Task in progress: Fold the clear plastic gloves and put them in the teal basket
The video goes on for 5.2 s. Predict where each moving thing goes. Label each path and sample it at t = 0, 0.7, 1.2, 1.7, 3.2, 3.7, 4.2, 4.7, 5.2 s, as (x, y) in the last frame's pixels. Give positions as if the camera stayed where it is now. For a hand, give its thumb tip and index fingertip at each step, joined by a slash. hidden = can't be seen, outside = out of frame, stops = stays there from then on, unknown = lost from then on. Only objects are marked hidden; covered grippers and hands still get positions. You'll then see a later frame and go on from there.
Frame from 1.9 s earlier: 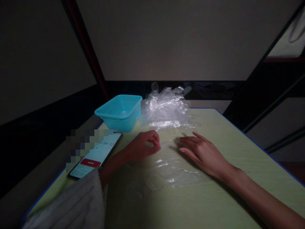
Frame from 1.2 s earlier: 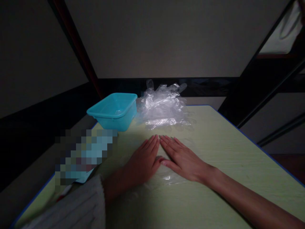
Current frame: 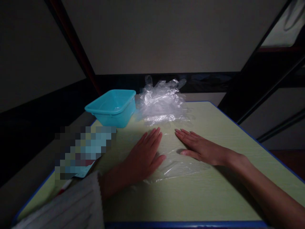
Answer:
clear plastic glove: (165, 157) (163, 157) (163, 156) (163, 156) (165, 163) (168, 165) (177, 169) stops
left hand: (163, 157)/(164, 137) (170, 192)/(176, 160) (174, 199)/(180, 163) (179, 211)/(189, 175) (182, 210)/(189, 181) (185, 202)/(186, 172) (184, 228)/(192, 199) (183, 218)/(194, 192) (152, 143)/(153, 134)
right hand: (180, 154)/(174, 133) (183, 167)/(174, 133) (182, 163)/(171, 134) (180, 155)/(169, 139) (181, 148)/(172, 142) (180, 148)/(171, 141) (180, 146)/(171, 139) (180, 142)/(174, 137) (177, 143)/(170, 137)

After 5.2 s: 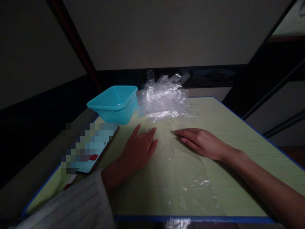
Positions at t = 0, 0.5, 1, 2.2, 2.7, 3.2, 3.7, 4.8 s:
left hand: (155, 139)/(156, 130) (156, 141)/(157, 131) (170, 161)/(176, 148) (192, 214)/(203, 182) (192, 219)/(206, 185) outside/(214, 207) (191, 218)/(201, 182) (178, 192)/(182, 162)
right hand: (181, 139)/(173, 134) (179, 141)/(169, 135) (180, 138)/(171, 133) (177, 140)/(165, 135) (171, 152)/(159, 145) (171, 153)/(159, 145) (172, 153)/(158, 144) (176, 149)/(163, 138)

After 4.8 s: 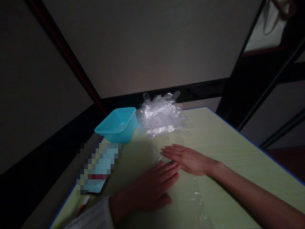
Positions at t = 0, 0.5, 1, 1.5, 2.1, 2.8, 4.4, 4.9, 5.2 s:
clear plastic glove: (177, 182) (178, 182) (176, 181) (176, 181) (175, 184) (175, 184) (172, 175) (171, 173) (174, 175)
left hand: (176, 207)/(180, 177) (175, 215)/(183, 185) (173, 210)/(179, 185) (174, 208)/(180, 180) (166, 192)/(172, 168) (162, 183)/(170, 168) (165, 183)/(168, 194) (165, 181)/(166, 193) (162, 190)/(170, 191)
right hand: (173, 164)/(161, 154) (171, 164)/(161, 155) (174, 164)/(163, 154) (172, 169)/(159, 154) (173, 169)/(165, 160) outside/(194, 218) (176, 177)/(180, 181) (209, 206)/(183, 172) (202, 202)/(186, 181)

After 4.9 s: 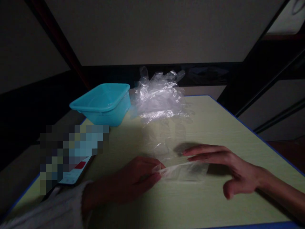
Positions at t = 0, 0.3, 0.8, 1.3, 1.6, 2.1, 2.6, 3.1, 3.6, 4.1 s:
clear plastic glove: (172, 162) (174, 164) (173, 166) (173, 168) (174, 166) (172, 153) (171, 154) (171, 152) (170, 149) (169, 148)
left hand: (165, 172)/(163, 185) (160, 183)/(169, 184) (163, 203)/(177, 198) (165, 196)/(181, 195) (168, 176)/(187, 179) (156, 139)/(170, 144) (153, 137)/(167, 140) (158, 162)/(160, 136) (154, 148)/(148, 125) (148, 147)/(152, 124)
right hand: (224, 204)/(187, 162) (207, 196)/(188, 171) (203, 189)/(184, 174) (200, 195)/(182, 176) (204, 190)/(180, 177) (189, 152)/(182, 163) (184, 148)/(181, 154) (184, 152)/(182, 139) (187, 148)/(180, 134) (190, 142)/(184, 140)

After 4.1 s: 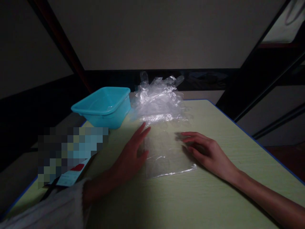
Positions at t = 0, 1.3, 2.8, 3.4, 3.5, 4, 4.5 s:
left hand: (146, 150)/(151, 128) (155, 162)/(154, 142) (167, 213)/(176, 171) (159, 178)/(167, 161) stops
right hand: (188, 146)/(182, 145) (182, 161)/(171, 139) (184, 175)/(171, 150) (191, 175)/(185, 172) (191, 176)/(186, 174) (192, 172)/(188, 174) (192, 167)/(184, 165)

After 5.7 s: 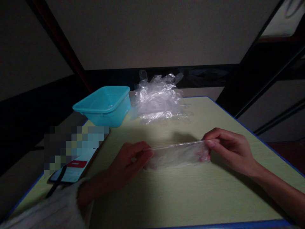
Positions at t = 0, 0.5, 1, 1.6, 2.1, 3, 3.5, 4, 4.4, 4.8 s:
clear plastic glove: (177, 155) (169, 163) (168, 166) (166, 166) (158, 161) (158, 155) (159, 153) (163, 152) stops
left hand: (152, 152)/(147, 166) (153, 141)/(145, 151) (154, 149)/(151, 149) (148, 159)/(146, 136) (146, 134)/(136, 120) (139, 134)/(134, 125) (140, 135)/(137, 128) (142, 138)/(143, 133) (148, 150)/(155, 148) (150, 151)/(156, 150)
right hand: (204, 141)/(204, 146) (187, 137)/(191, 145) (182, 141)/(180, 137) (181, 143)/(179, 137) (184, 160)/(178, 151) (179, 169)/(165, 128) (180, 166)/(171, 130) (183, 160)/(171, 134) (189, 169)/(193, 172) (187, 168)/(191, 173)

